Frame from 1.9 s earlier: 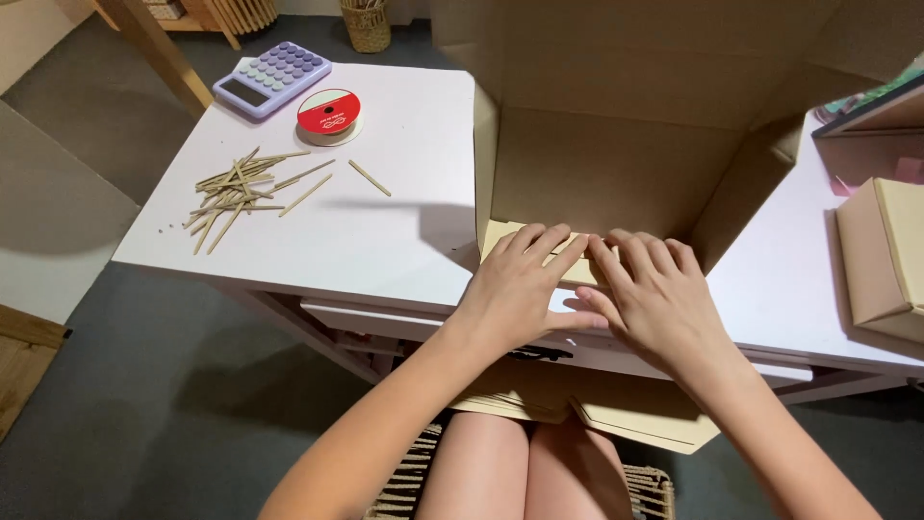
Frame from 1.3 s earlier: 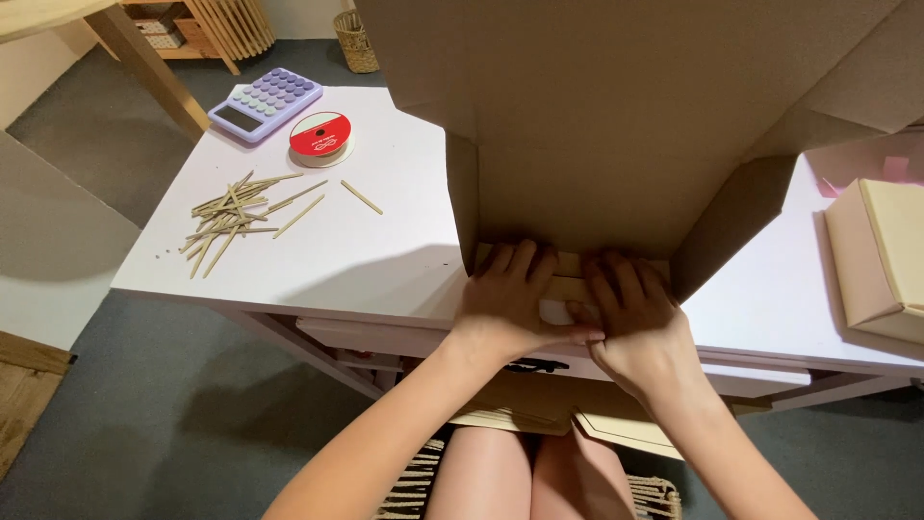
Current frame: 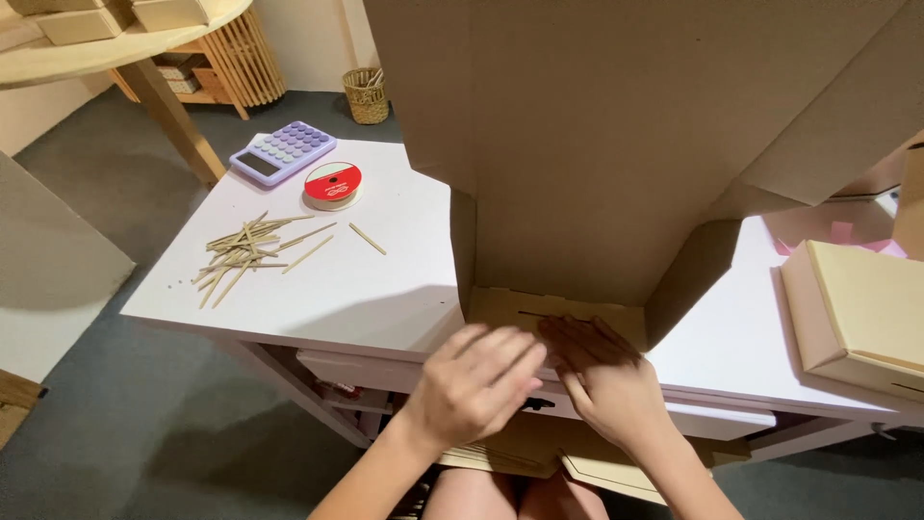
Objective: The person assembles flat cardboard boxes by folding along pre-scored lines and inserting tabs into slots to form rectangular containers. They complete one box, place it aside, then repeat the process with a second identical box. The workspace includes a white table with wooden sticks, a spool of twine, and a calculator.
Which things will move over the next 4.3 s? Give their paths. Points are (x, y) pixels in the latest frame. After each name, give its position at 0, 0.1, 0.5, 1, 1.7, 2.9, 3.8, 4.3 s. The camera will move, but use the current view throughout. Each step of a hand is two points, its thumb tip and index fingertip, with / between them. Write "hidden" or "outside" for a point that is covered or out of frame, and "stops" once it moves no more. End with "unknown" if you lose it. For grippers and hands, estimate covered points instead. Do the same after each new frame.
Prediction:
cardboard mailer box, folded: (577, 209) (586, 202) (600, 195) (610, 244) (591, 222) (567, 304) (635, 314) (609, 307)
left hand: (528, 370)/(528, 342) (450, 319)/(458, 281) (460, 163)/(493, 159) (504, 193)/(525, 188) (494, 174)/(502, 158) (481, 262)/(485, 273) unknown
right hand: (565, 363)/(548, 330) (602, 366)/(587, 332) (739, 204)/(711, 207) (720, 247)/(715, 222) (695, 218)/(703, 208) (701, 235)/(665, 240) (690, 255)/(734, 256) (764, 301)/(723, 259)

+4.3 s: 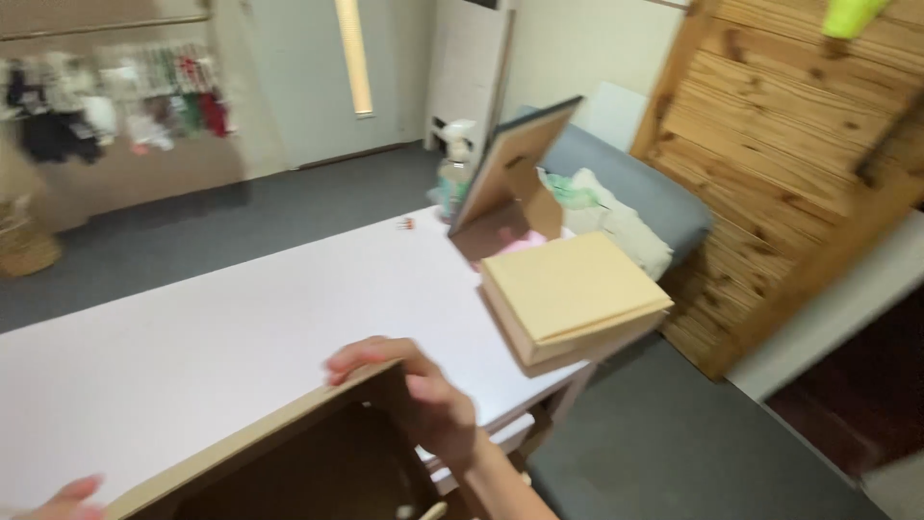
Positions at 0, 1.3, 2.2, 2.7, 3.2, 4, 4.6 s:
cardboard mailer box, folded: (296, 462) (288, 483) (297, 441) (297, 439) (305, 435) (295, 438) (280, 452)
left hand: outside/(35, 503) outside outside/(137, 501) outside/(142, 509) outside/(153, 505) outside/(160, 509) outside
right hand: (414, 386)/(366, 366) (405, 450)/(411, 375) (410, 443)/(383, 376) (411, 448)/(387, 395) (421, 441)/(396, 390) (413, 428)/(394, 410) (392, 458)/(363, 450)

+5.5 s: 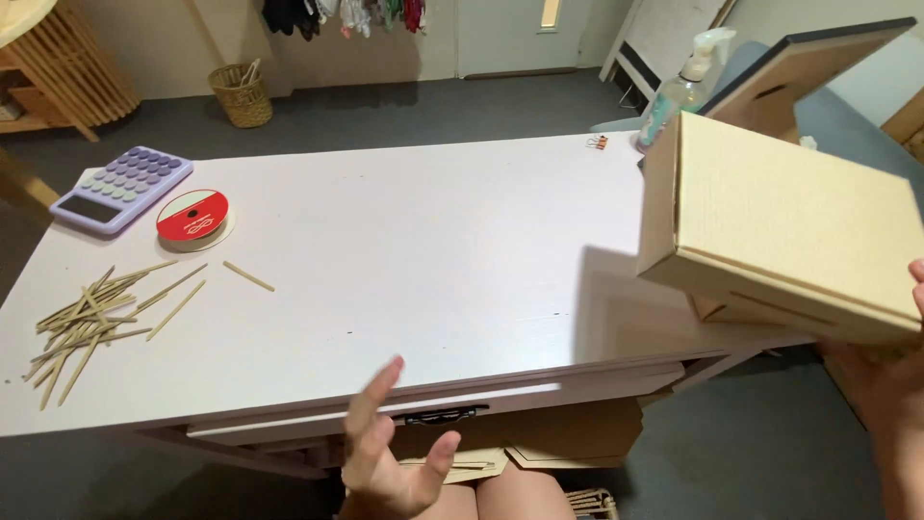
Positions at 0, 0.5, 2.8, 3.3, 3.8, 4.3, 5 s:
cardboard mailer box, folded: (593, 260) (671, 233) stops
flat die-cut cardboard box blank: hidden hidden (359, 342) (424, 351) (456, 297) (494, 300) (461, 295)
left hand: (449, 431)/(387, 423) (393, 464)/(380, 440) outside outside (422, 506)/outside (456, 434)/(484, 434) (448, 457)/(490, 444)

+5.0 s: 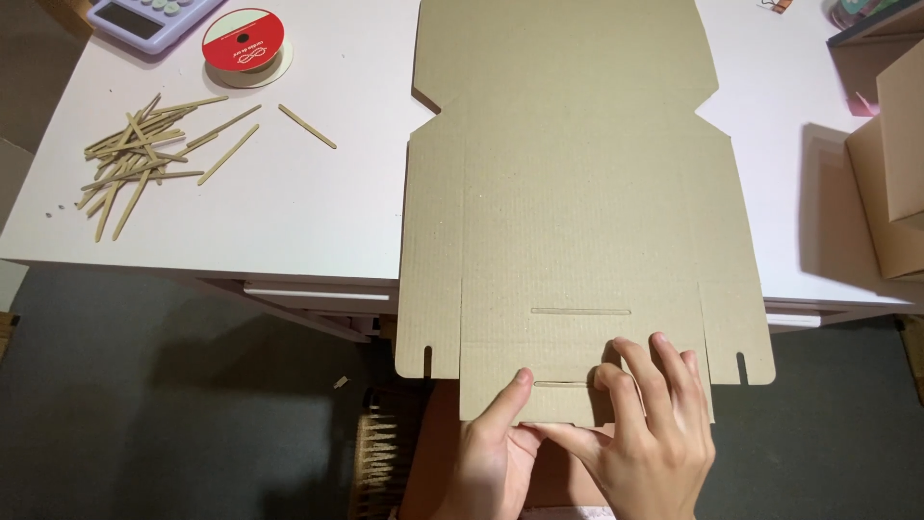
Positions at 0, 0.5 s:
left hand: (531, 369)/(581, 363) (586, 420)/(571, 376)
right hand: (531, 424)/(603, 379) (552, 426)/(599, 372)

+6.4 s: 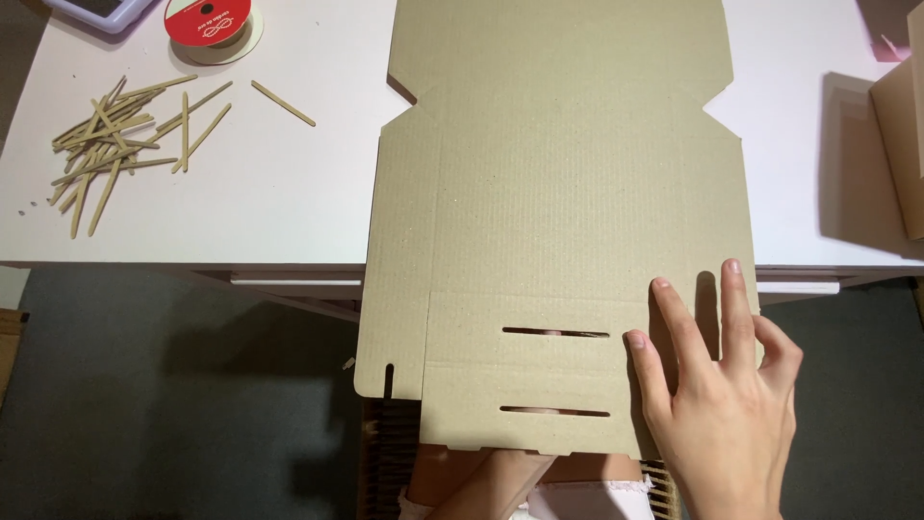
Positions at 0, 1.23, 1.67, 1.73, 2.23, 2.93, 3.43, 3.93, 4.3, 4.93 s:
flat die-cut cardboard box blank: (560, 181) (594, 91) (613, 27) (617, 14) outside (612, 162) (610, 176) (596, 166) (588, 136) (581, 172)
thin cardboard strip with torn tab: hidden (183, 341) (146, 118) (159, 115) (226, 156) stops
right hand: (637, 341)/(660, 291) (846, 289)/(792, 183) unknown

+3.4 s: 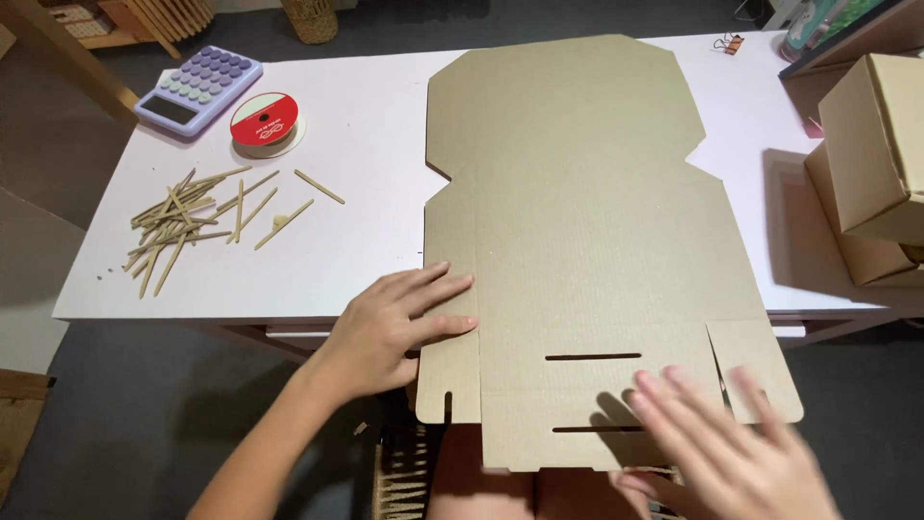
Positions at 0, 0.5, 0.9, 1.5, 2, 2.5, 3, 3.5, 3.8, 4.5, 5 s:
flat die-cut cardboard box blank: (585, 231) (574, 224) (566, 202) (564, 229) (584, 206) (558, 380) (537, 375) (512, 391) (520, 293) (532, 281) (518, 285)
left hand: (415, 338)/(469, 324) (422, 315)/(465, 321) (437, 336)/(460, 329) (467, 234)/(407, 249) (436, 282)/(421, 277) (402, 259)/(411, 217) (422, 271)/(396, 221) (396, 276)/(390, 224) (399, 143)/(405, 129) (562, 208)/(565, 153) (584, 309)/(581, 239)
right hand: (628, 477)/(655, 374) (666, 397)/(617, 377) (636, 290)/(670, 298) (684, 230)/(748, 182) (701, 279)/(706, 265) (813, 268)/(748, 270) (708, 212)/(890, 73) (625, 155)/(609, 189) (633, 343)/(690, 211) (667, 210)/(706, 165) (483, 55)/(512, 70)

